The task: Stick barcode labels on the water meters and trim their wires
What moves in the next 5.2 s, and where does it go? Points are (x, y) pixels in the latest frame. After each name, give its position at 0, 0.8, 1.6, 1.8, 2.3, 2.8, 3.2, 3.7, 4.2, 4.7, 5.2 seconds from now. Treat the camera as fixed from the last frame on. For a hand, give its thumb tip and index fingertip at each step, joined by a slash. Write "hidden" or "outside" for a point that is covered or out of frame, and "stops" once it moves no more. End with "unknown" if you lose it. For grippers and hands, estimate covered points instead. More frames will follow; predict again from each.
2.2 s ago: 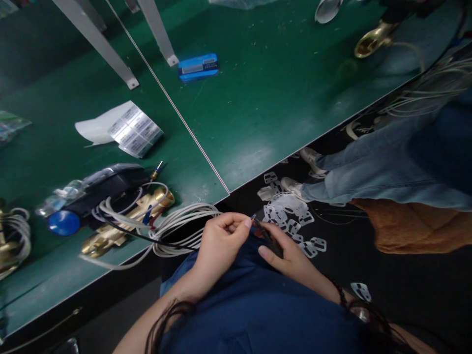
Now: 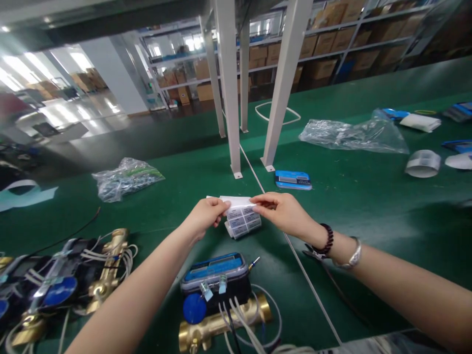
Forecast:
water meter with brass pipe and coiled cable: (220, 295) (220, 295) outside outside outside outside outside outside (205, 350) (208, 351) (212, 353)
roll of barcode labels: (240, 216) (231, 211) (230, 216) stops
small barcode label: hidden (290, 211) outside outside outside outside outside outside outside outside outside
left hand: (232, 204)/(224, 213) (246, 241)/(228, 217) outside outside outside outside outside outside/(166, 339) outside/(163, 333) outside/(167, 337) outside/(164, 352)
right hand: (252, 209)/(247, 203) (291, 213)/(290, 213) outside/(224, 315) outside/(207, 326) outside/(207, 322) outside/(203, 326) (204, 344)/(202, 335) (233, 343)/(252, 302) (215, 347)/(236, 295) (222, 337)/(237, 299) (231, 337)/(246, 305)

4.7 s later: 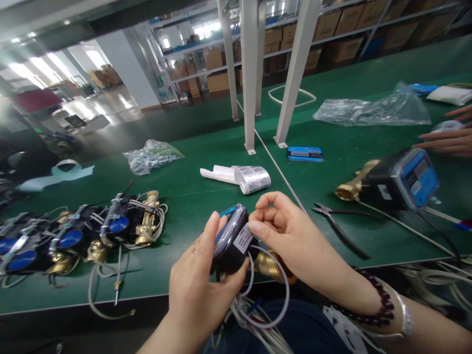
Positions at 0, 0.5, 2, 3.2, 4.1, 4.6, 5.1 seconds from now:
water meter with brass pipe and coiled cable: (236, 244) (238, 247) (253, 217) (207, 195) (166, 219) (150, 227) (155, 220)
water meter with brass pipe and coiled cable: (131, 221) (131, 221) (131, 221) (131, 221) (131, 221) (103, 227) hidden
water meter with brass pipe and coiled cable: (77, 237) (77, 237) (77, 237) (77, 237) (82, 244) (53, 235) hidden
left hand: (238, 253)/(214, 211) (238, 259)/(214, 217) (260, 207)/(245, 174) (170, 323)/(187, 300) (128, 253)/(101, 242) (166, 219)/(157, 199) (273, 237)/(289, 231)
right hand: (248, 224)/(257, 211) (255, 223)/(265, 211) (287, 235)/(274, 240) (216, 185)/(224, 173) unknown

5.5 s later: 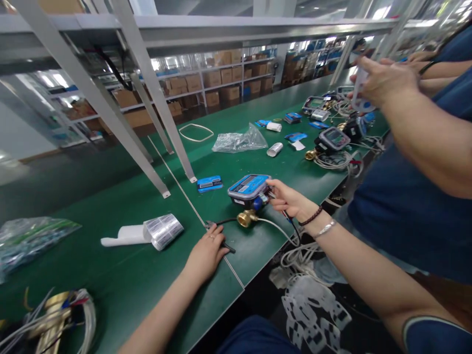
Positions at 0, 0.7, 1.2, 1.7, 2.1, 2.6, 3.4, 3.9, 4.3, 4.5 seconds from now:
water meter with brass pipe and coiled cable: (249, 197) (159, 292) (171, 289) (171, 289) (171, 289) (171, 289) (160, 306) (161, 306) (165, 300) (174, 284)
black cutting pliers: (220, 234) (198, 219) stops
small barcode label: hidden hidden hidden hidden hidden (169, 215) (156, 299) (156, 296) (164, 290) (172, 276)
left hand: (226, 248)/(227, 242) (130, 313)/(125, 290) (146, 227)/(141, 219) (145, 231)/(144, 216) (145, 232)/(145, 216) (158, 242)/(143, 215) (150, 327)/(123, 287) (149, 323)/(121, 285) (157, 323)/(128, 282) (161, 319)/(144, 267)
right hand: (262, 182)/(266, 191) (149, 335)/(146, 333) (161, 226)/(154, 216) (148, 216)/(144, 209) (146, 222)/(145, 223) (166, 212)/(166, 214) (157, 285)/(158, 259) (161, 282)/(160, 259) (161, 299)/(151, 259) (161, 303)/(152, 257)

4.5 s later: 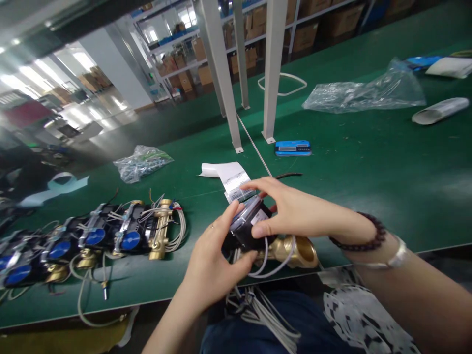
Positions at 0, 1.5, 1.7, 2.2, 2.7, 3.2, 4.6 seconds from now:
water meter with brass pipe and coiled cable: (251, 226) (286, 219) (288, 218) (288, 216) (289, 215) (291, 215) (272, 227)
left hand: (244, 249)/(240, 200) (291, 216)/(293, 195) (291, 216)/(293, 195) (291, 215)/(294, 194) (292, 214)/(294, 194) (293, 214)/(294, 195) (237, 209)/(239, 201)
right hand: (250, 237)/(238, 196) (301, 216)/(280, 196) (304, 217)/(282, 196) (301, 217)/(284, 196) (302, 216)/(285, 196) (303, 218)/(281, 198) (312, 194)/(309, 198)

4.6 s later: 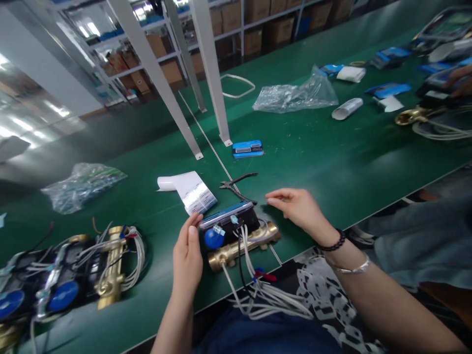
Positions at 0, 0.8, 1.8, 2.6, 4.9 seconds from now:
black cutting pliers: (236, 185) (235, 187) (231, 338) (216, 334) (270, 187)
left hand: (194, 225)/(198, 214) (138, 325)/(156, 338) outside/(121, 353) outside outside/(300, 309)
right hand: (263, 195)/(262, 198) (239, 197)/(235, 179) outside/(198, 339) outside/(190, 336) (230, 239)/(223, 217)

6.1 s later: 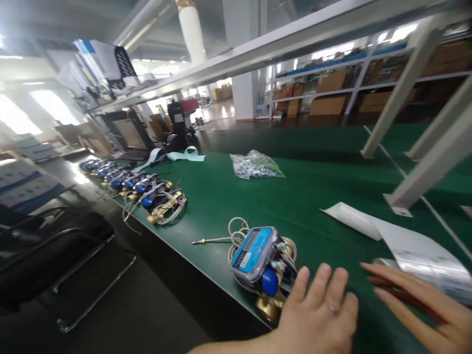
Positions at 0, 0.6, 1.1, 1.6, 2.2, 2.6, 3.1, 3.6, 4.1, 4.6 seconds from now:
water meter with brass pipe and coiled cable: hidden hidden hidden hidden (410, 335) (414, 330) (455, 341) (462, 345) (449, 350) (454, 347)

